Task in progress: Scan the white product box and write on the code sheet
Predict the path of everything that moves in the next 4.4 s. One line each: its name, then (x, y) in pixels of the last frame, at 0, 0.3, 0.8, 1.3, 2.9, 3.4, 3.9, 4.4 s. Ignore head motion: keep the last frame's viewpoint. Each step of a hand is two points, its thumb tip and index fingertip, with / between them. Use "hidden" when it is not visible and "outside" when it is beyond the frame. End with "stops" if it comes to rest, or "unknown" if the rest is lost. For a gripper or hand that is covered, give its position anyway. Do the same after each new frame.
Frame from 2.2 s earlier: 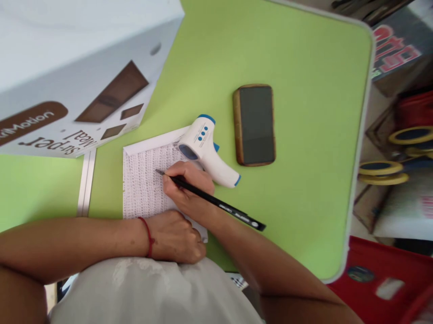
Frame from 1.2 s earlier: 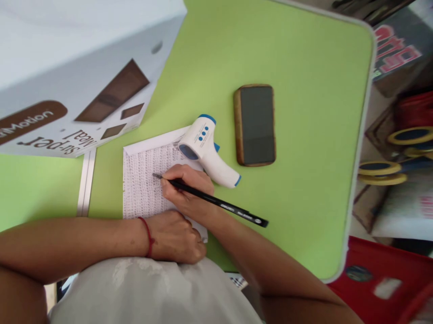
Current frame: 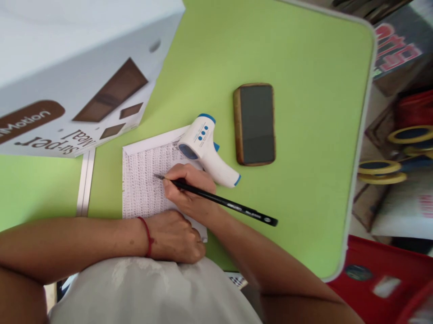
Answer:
white Super Meal product box: (79, 73) (79, 73) (79, 73) (79, 73) hidden (113, 105) (119, 108) (121, 108)
black pen: (216, 199) (212, 201) (214, 201) (215, 204) (157, 235) stops
white and blue handheld scanner (thermometer gun): (208, 150) (208, 150) (208, 150) (208, 150) (194, 145) (170, 201) (167, 188) (167, 187)
right hand: (166, 180)/(169, 187) (164, 183)/(166, 189) (165, 183)/(167, 189) (168, 182)/(170, 189) (187, 156)/(195, 139) (149, 227)/(154, 208) (148, 214)/(151, 198) (149, 210)/(155, 204)

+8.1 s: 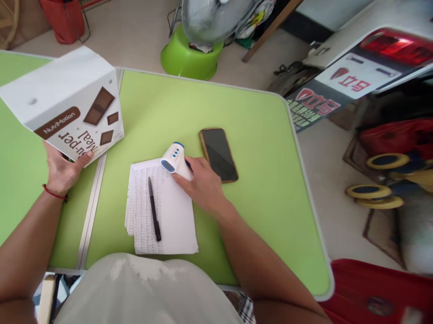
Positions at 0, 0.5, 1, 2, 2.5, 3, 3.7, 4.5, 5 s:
white Super Meal product box: (68, 108) (97, 117) stops
black pen: (154, 209) (154, 209) (170, 176) (199, 193) stops
right hand: (174, 174)/(180, 160) (149, 195)/(151, 188) (167, 179)/(165, 161) (162, 180)/(160, 182) (161, 180)/(161, 184) stops

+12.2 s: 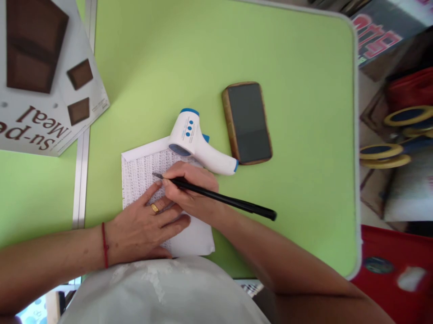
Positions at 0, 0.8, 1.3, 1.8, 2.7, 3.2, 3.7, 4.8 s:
white Super Meal product box: (44, 78) (44, 78) (44, 78) (44, 78) (44, 78) (44, 78) (44, 78) (107, 121)
black pen: (215, 195) (219, 196) (225, 192) (223, 193) (236, 197) (177, 203) (167, 199) hidden
white and blue handheld scanner (thermometer gun): (198, 143) (198, 143) (198, 143) (198, 143) (198, 143) (198, 143) (198, 143) (153, 196)
left hand: (170, 258)/(188, 218) (170, 258)/(189, 218) (171, 256)/(188, 218) (170, 257)/(188, 217) (171, 257)/(188, 219) (176, 269)/(189, 265) unknown
right hand: (167, 181)/(165, 185) (170, 179)/(169, 186) (173, 178)/(171, 183) (171, 179)/(171, 185) (179, 176)/(178, 183) (166, 186)/(147, 181) (190, 161)/(183, 137) (140, 239)/(146, 223)

